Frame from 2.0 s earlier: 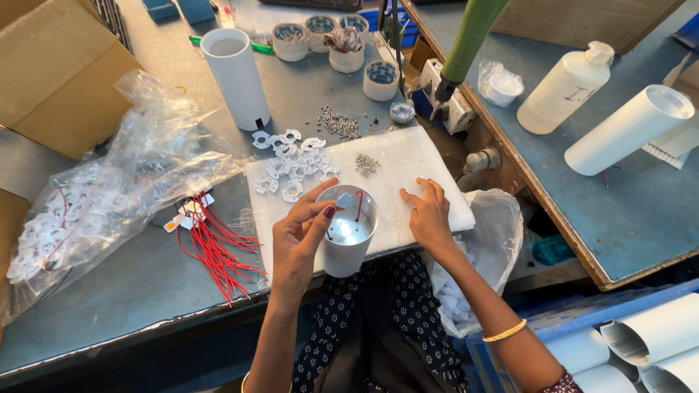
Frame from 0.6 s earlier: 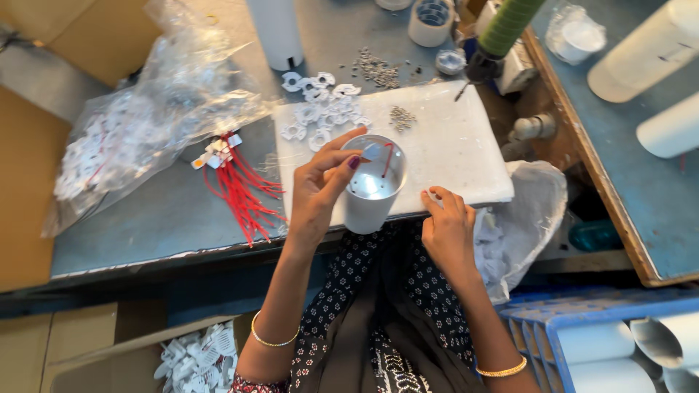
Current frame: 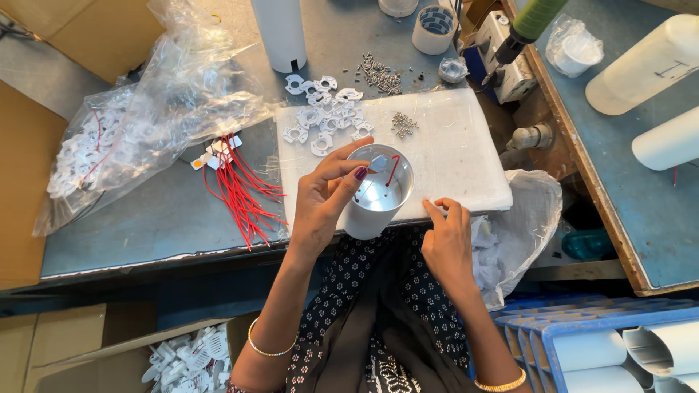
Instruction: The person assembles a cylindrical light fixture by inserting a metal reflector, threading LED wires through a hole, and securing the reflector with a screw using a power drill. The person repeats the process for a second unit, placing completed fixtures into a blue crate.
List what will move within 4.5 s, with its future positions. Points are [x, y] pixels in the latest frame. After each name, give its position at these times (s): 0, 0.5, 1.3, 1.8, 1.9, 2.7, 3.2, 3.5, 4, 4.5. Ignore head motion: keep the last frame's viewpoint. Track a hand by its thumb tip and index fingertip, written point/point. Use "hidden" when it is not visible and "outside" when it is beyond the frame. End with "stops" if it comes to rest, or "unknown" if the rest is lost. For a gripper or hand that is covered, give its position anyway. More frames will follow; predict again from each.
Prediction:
white cylindrical light housing: [376, 191] [375, 189] [371, 197] [382, 220] [382, 222] [382, 228] [382, 219] [387, 230] [390, 230] [389, 223]
LED chip with red and black wires: [378, 163] [378, 162] [381, 172] [391, 207] [392, 210] [397, 221] [386, 216] [388, 226] [396, 225] hidden
left hand: [361, 174]/[373, 167] [360, 172]/[372, 165] [362, 184]/[374, 174] [374, 221]/[384, 210] [373, 226]/[383, 215] [392, 233]/[386, 229] [386, 229]/[382, 206] [388, 237]/[382, 216] [393, 236]/[385, 222] [355, 220]/[369, 211]
right hand: [433, 232]/[425, 203] [434, 224]/[426, 192] [448, 214]/[434, 207] [412, 210]/[401, 197] [414, 215]/[401, 203] [410, 230]/[406, 219] [410, 245]/[401, 202] [425, 234]/[413, 214] [409, 224]/[410, 224] [403, 221]/[398, 213]

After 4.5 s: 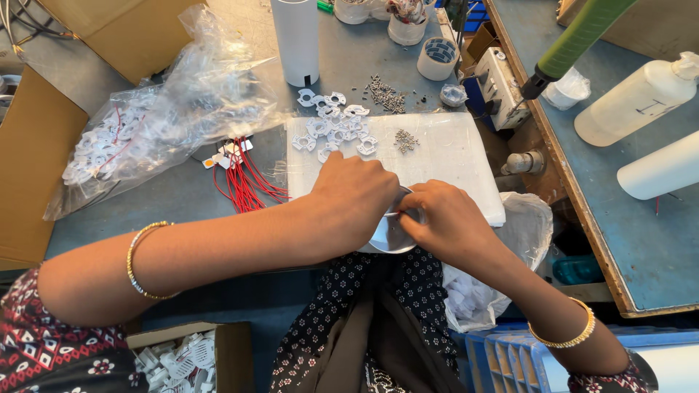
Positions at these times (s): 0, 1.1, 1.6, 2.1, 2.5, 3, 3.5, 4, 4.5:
left hand: [359, 217]/[372, 209] [365, 217]/[380, 188] [382, 227]/[390, 216] [388, 223]/[386, 215] [390, 236]/[388, 216] [390, 242]/[376, 222] [370, 226]/[377, 218] [368, 223]/[375, 210] [377, 221]/[377, 218]

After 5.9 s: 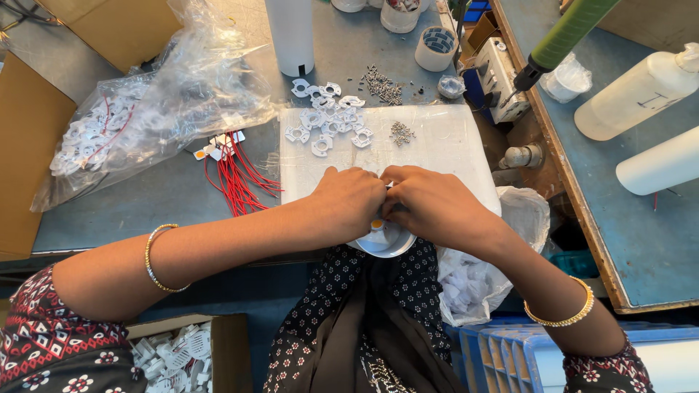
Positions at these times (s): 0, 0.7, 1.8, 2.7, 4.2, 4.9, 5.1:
left hand: [366, 223]/[370, 212] [362, 218]/[372, 214] [359, 218]/[365, 213] [360, 220]/[363, 209] [377, 263]/[374, 190] [371, 260]/[373, 190] [371, 260]/[371, 189]
right hand: [393, 222]/[388, 221] [387, 220]/[390, 217] [383, 219]/[383, 213] [391, 232]/[388, 224] [427, 232]/[421, 218] [386, 133]/[385, 123] [353, 144]/[360, 125]

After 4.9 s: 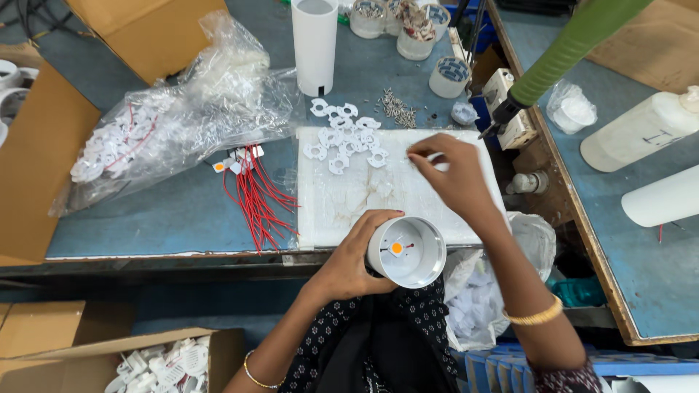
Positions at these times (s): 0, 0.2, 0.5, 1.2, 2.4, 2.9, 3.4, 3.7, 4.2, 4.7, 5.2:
white cylindrical light housing: [405, 251] [404, 250] [405, 249] [400, 241] [400, 262] stops
white plastic LED holder ring: [378, 158] [377, 160] [387, 156] [392, 241] [397, 254] [402, 267] stops
left hand: [395, 284]/[400, 215] [395, 284]/[398, 214] [394, 283]/[398, 215] [396, 278]/[397, 206] [399, 257]/[408, 222] [390, 255]/[408, 236] [392, 248]/[409, 234] [391, 245]/[408, 229] [382, 254]/[410, 236] stops
right hand: [412, 160]/[412, 150] [372, 166]/[379, 147] [387, 156]/[387, 152] [395, 244]/[392, 231] [381, 281]/[383, 245] [378, 279]/[380, 242] [380, 279]/[382, 242] stops

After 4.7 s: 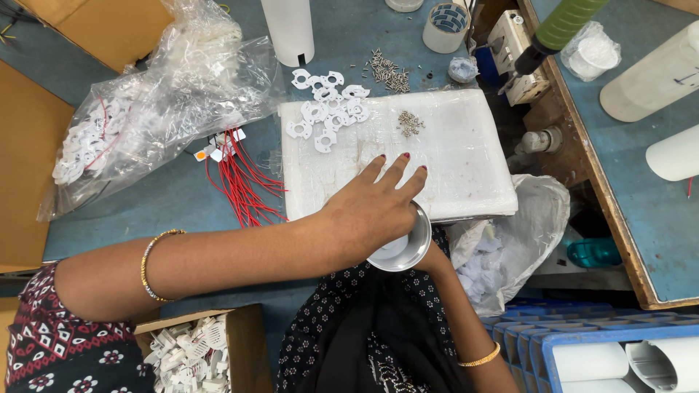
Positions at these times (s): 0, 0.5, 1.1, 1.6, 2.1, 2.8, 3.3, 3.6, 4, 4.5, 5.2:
white cylindrical light housing: [395, 237] [396, 239] [396, 237] [393, 234] [385, 205] stops
white plastic LED holder ring: [390, 247] [390, 249] [390, 247] [386, 239] [384, 211] stops
green electric screwdriver: [562, 26] [562, 26] [562, 26] [562, 26] [562, 26] [562, 26] [562, 26] [562, 26] [562, 26] [562, 26] outside
small metal screw: hidden hidden hidden hidden hidden [419, 124] [456, 104] [475, 97] [493, 105] [474, 113] [477, 118]
left hand: [370, 229]/[395, 207] [370, 234]/[394, 208] [367, 237]/[402, 209] [361, 237]/[381, 222] [364, 212]/[379, 188] [366, 220]/[375, 195] [367, 220]/[374, 192] [366, 217]/[376, 190] [366, 206]/[375, 186] [366, 209]/[376, 185] [366, 208]/[381, 185]
right hand: [377, 260]/[379, 219] [380, 260]/[381, 220] [379, 261]/[380, 220] [373, 261]/[375, 218] [373, 250]/[372, 195] [422, 127]/[424, 122] [455, 105]/[455, 102] [476, 98]/[476, 99] [494, 104]/[498, 105] [480, 132]/[480, 111] outside

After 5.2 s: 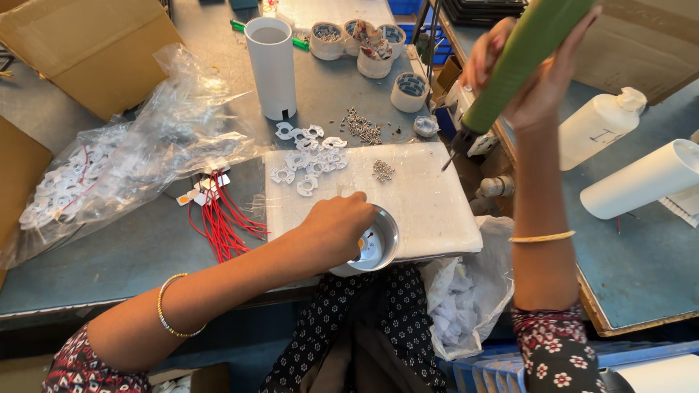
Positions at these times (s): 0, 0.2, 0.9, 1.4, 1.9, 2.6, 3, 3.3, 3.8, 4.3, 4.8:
white cylindrical light housing: [365, 240] [365, 241] [365, 242] [366, 244] [369, 242] [375, 238] [375, 236] [375, 235] [377, 232] stops
green electric screwdriver: [519, 60] [506, 62] [512, 64] [491, 71] [531, 55] [427, 153] [432, 166] [428, 168] [425, 159] [413, 156] [400, 152]
small metal screw: [444, 167] [436, 175] [437, 150] [433, 149] [442, 156] [367, 231] [363, 233] hidden hidden hidden hidden
left hand: [352, 247]/[365, 226] [353, 252]/[367, 226] [352, 261]/[356, 236] [352, 258]/[355, 237] [354, 243]/[359, 233] [359, 238]/[375, 227] [363, 236]/[378, 226] [360, 238]/[385, 233] [366, 232]/[374, 223] stops
right hand: [592, 36]/[507, 64] [555, 57]/[474, 86] [519, 83]/[481, 79] [500, 90]/[468, 87] [581, 77]/[510, 77] [623, 177]/[513, 157] [616, 202]/[491, 184] [603, 204]/[486, 186] [608, 205]/[484, 175] [600, 195]/[474, 173] [582, 176]/[467, 175]

